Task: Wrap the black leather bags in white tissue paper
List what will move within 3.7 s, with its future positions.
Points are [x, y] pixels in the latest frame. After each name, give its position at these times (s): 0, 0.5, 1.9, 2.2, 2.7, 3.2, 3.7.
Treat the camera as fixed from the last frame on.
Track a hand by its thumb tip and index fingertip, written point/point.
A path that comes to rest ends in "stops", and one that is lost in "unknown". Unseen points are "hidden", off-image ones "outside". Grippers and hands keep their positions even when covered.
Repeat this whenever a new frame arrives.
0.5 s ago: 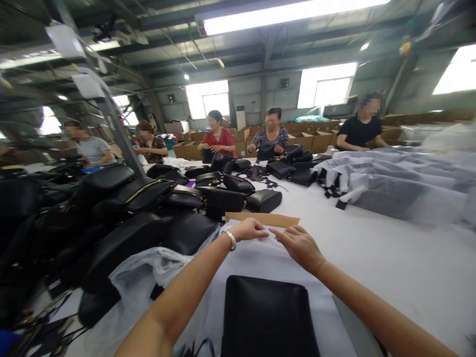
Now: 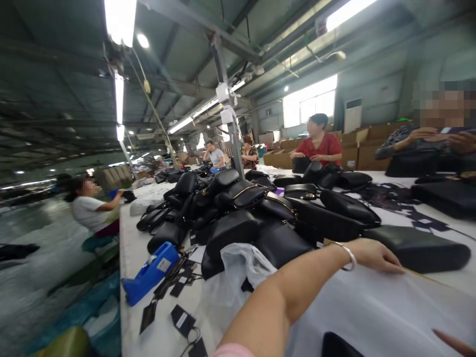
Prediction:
black leather bag: [341, 348] [341, 348] outside outside outside stops
white tissue paper sheet: [387, 312] outside hidden outside outside outside outside
left hand: [403, 272]/[396, 275] [382, 335]/[407, 322] outside outside unknown

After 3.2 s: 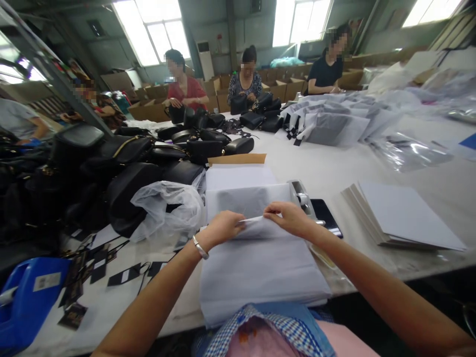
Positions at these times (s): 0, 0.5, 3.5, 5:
left hand: [247, 228]/[246, 226] [242, 221]/[243, 223] [251, 225]/[255, 210] [248, 223]/[254, 209]
right hand: [266, 214]/[266, 219] [261, 216]/[258, 214] [331, 234]/[328, 233] [315, 212]/[311, 216]

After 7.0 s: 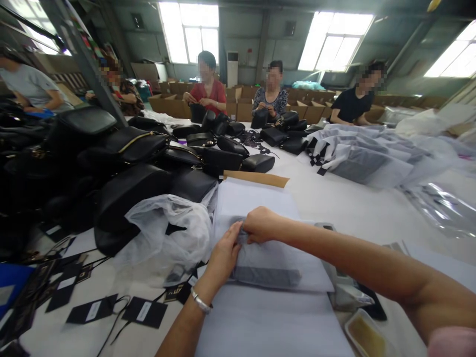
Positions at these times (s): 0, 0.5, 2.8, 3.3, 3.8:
black leather bag: [130, 194] [130, 194] [132, 190] [145, 188] [196, 198]
piece of clear tape: [242, 230] [255, 234] hidden hidden hidden
left hand: [236, 245]/[242, 222] [240, 241]/[245, 223] [122, 209]/[111, 198] [103, 195]/[112, 194] [154, 256]/[118, 208]
right hand: [249, 243]/[250, 230] [276, 227]/[277, 224] unknown

